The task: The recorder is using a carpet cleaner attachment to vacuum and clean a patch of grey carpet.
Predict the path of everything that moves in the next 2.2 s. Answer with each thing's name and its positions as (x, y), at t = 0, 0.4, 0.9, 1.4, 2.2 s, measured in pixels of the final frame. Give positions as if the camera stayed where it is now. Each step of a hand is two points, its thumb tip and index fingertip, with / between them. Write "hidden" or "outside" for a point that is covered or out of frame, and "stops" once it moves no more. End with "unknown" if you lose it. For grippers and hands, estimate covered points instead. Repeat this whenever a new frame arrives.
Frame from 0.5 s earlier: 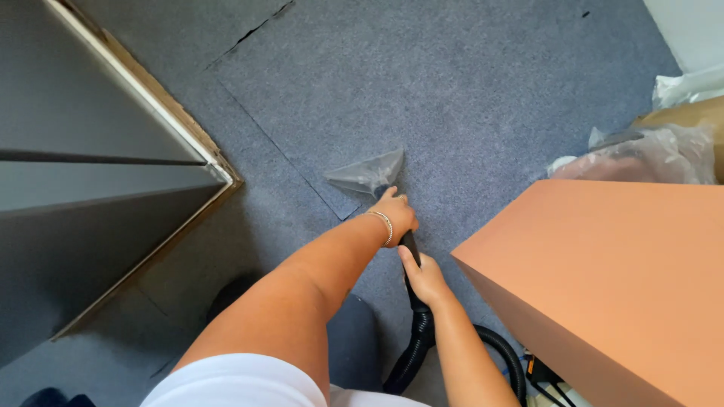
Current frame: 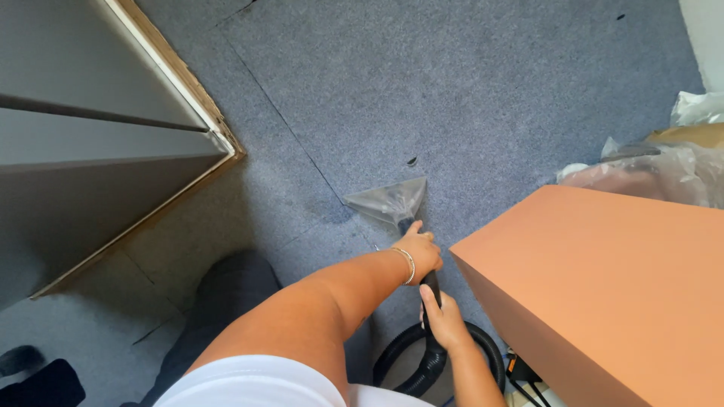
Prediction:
carpet cleaner wand with clear nozzle and black hose: (407, 226) (411, 237) (404, 206) (405, 221) (369, 117)
left hand: (419, 274)/(431, 272) (423, 289)/(435, 287) (424, 252)/(435, 250) (423, 265)/(433, 262) (385, 167)/(400, 158)
right hand: (424, 287)/(422, 307) (430, 303)/(425, 321) (435, 265)/(434, 286) (434, 279)/(431, 302) (394, 171)/(391, 201)

